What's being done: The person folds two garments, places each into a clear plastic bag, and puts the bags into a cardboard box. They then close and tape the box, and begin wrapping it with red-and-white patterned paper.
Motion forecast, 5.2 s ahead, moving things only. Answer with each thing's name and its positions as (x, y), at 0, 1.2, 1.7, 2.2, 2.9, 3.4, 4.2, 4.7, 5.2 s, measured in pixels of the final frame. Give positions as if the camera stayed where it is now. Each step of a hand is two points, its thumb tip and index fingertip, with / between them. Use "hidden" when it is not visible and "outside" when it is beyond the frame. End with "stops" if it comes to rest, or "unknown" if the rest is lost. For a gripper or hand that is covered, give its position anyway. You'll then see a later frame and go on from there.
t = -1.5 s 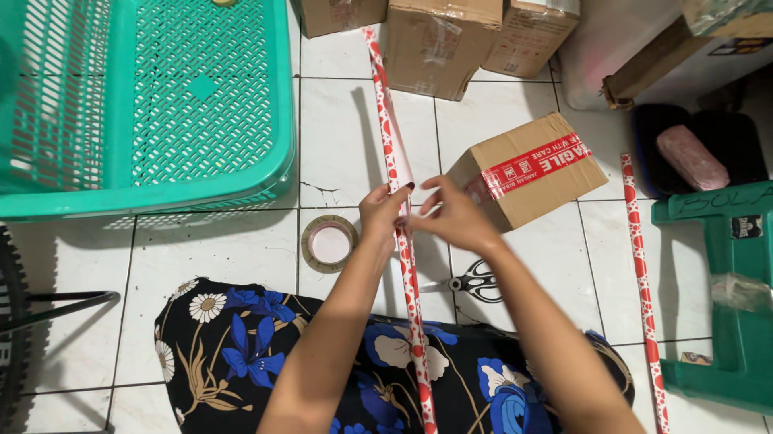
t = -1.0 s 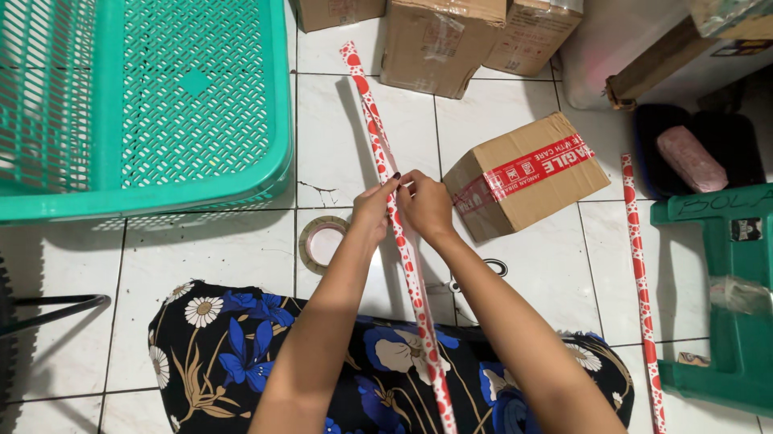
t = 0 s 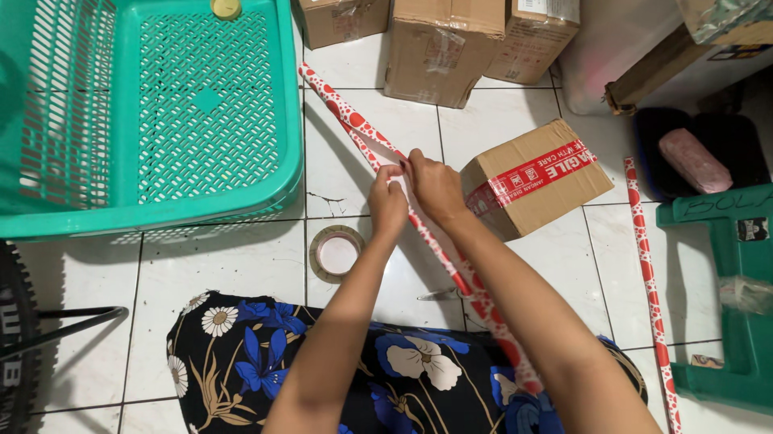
red-and-white dotted wrapping paper: (413, 207) (449, 212) (446, 206) (460, 223) (471, 235) (467, 242) (462, 240) (463, 243) (461, 224)
cardboard box with red fragile tape: (534, 180) (534, 180) (534, 180) (534, 180) (558, 171) (559, 186) (556, 175) (558, 178) (559, 171)
left hand: (395, 177)/(400, 166) (419, 214)/(401, 201) (434, 238)/(435, 227) (441, 248)/(443, 210) (448, 256)/(463, 208) (440, 262)/(458, 221) (439, 258)/(457, 227) (436, 259)/(464, 227) (438, 249)/(460, 198)
right hand: (404, 162)/(415, 165) (466, 174)/(473, 172) (455, 168)/(453, 165) (452, 187)/(449, 176) (596, 157)/(627, 164) (612, 174)/(633, 172) (553, 224)/(525, 133) (556, 228)/(523, 143) (597, 244)/(599, 121)

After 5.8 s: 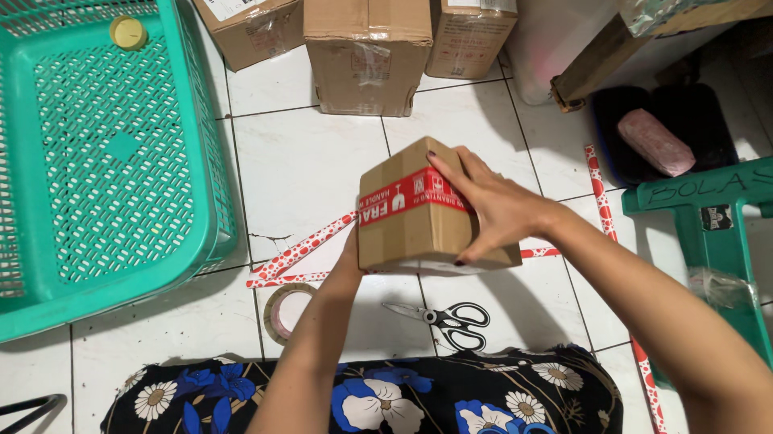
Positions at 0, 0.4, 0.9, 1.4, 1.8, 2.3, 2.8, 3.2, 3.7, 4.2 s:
red-and-white dotted wrapping paper: (332, 253) (394, 259) (346, 249) (415, 268) (425, 265) (336, 252) (420, 278) (421, 277) (418, 282) (425, 292)
cardboard box with red fragile tape: (432, 209) (423, 194) (422, 217) (428, 211) (427, 212) (424, 223) (427, 222) (433, 233) stops
left hand: (421, 239)/(420, 193) (369, 256)/(363, 214) (329, 222)/(337, 201) (407, 170)/(377, 146) (436, 174)/(415, 165) (441, 184)/(422, 176) (441, 182)/(426, 163) (416, 308)/(417, 299) (369, 288)/(372, 277) (364, 288)/(374, 275)
right hand: (464, 266)/(435, 156) (443, 249)/(410, 149) (406, 279)/(364, 189) (512, 212)/(506, 219) (477, 212)/(461, 211) (473, 190)/(473, 181) (479, 169)/(478, 161) (507, 245)/(503, 246) (472, 285)/(470, 275) (479, 297)/(480, 288)

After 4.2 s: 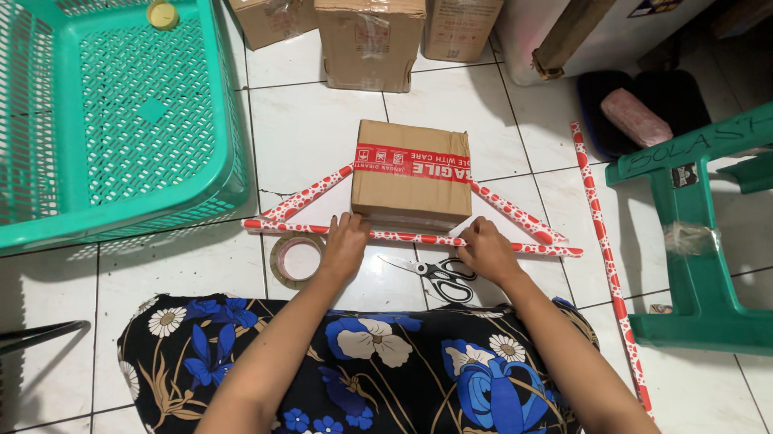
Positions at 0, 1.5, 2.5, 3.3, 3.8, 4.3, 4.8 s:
red-and-white dotted wrapping paper: (411, 237) (424, 214) (420, 199) (421, 189) (426, 192) (412, 191) (399, 191)
left hand: (356, 239)/(365, 228) (349, 216)/(361, 200) (364, 170)/(369, 150) (391, 143)/(391, 144) (392, 141)/(393, 141) (390, 136)/(375, 142) (330, 140)/(317, 140)
right hand: (463, 249)/(464, 240) (492, 228)/(493, 212) (495, 168)/(496, 163) (460, 145)/(461, 145) (456, 143)/(456, 133) (406, 181)/(409, 147) (402, 182)/(409, 147)

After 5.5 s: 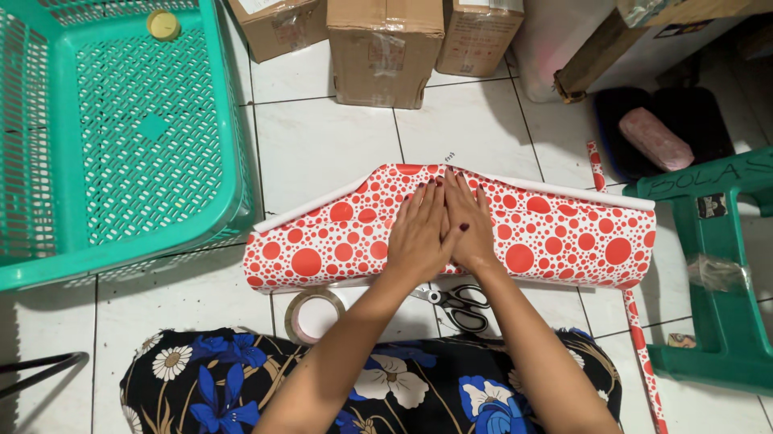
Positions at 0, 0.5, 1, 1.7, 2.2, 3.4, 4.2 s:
red-and-white dotted wrapping paper: (435, 229) (441, 236) (439, 232) (449, 246) (417, 223) (436, 263) (418, 258)
cardboard box with red fragile tape: hidden hidden hidden hidden (436, 160) (448, 207) (446, 212)
left hand: (463, 225)/(438, 184) (427, 173)/(411, 183) (424, 168)/(416, 190) (428, 182)/(418, 208) (414, 149)/(385, 143) (373, 176)/(371, 155) (348, 233)/(330, 221)
right hand: (443, 208)/(446, 175) (442, 211)/(445, 198) (427, 230)/(445, 200) (428, 248)/(443, 215) (428, 232)/(452, 199) (473, 262)/(434, 172) (469, 256)/(446, 170)

